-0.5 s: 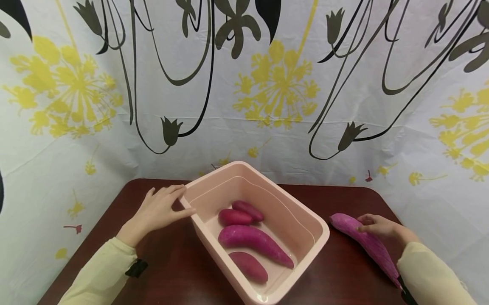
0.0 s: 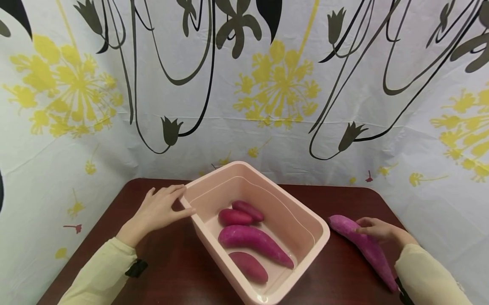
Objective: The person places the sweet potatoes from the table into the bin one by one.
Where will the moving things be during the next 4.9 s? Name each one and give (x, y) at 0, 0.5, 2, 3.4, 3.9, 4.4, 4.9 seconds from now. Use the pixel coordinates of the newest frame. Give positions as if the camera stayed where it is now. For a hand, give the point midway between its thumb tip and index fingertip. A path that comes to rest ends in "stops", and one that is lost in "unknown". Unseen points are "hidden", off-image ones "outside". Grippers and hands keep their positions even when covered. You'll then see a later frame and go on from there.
long light-purple sweet potato: (367, 244) (363, 248) (358, 251) (374, 230) (377, 216) (371, 199) (351, 187)
right hand: (361, 229) (358, 233) (350, 236) (363, 214) (367, 198) (360, 183) (341, 172)

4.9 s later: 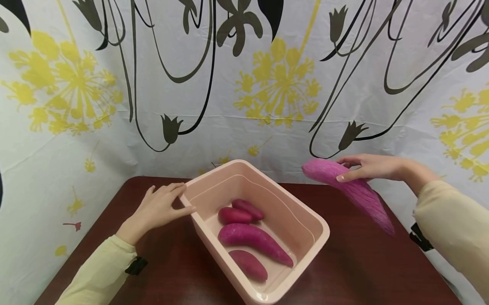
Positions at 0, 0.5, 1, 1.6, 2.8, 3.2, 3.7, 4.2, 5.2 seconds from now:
long light-purple sweet potato: (352, 186) (336, 181) (317, 177) (285, 178) (260, 188) (255, 194) (252, 205) (254, 219) (253, 230)
right hand: (341, 172) (324, 165) (304, 163) (273, 166) (246, 179) (242, 185) (241, 197) (242, 212) (242, 224)

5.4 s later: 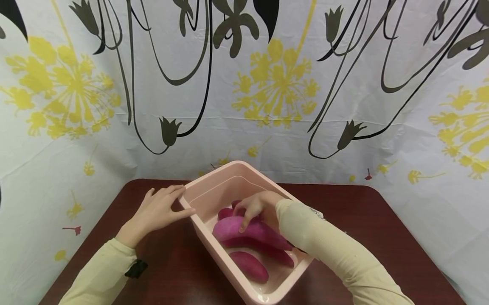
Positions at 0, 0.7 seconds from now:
long light-purple sweet potato: (253, 231) (248, 256)

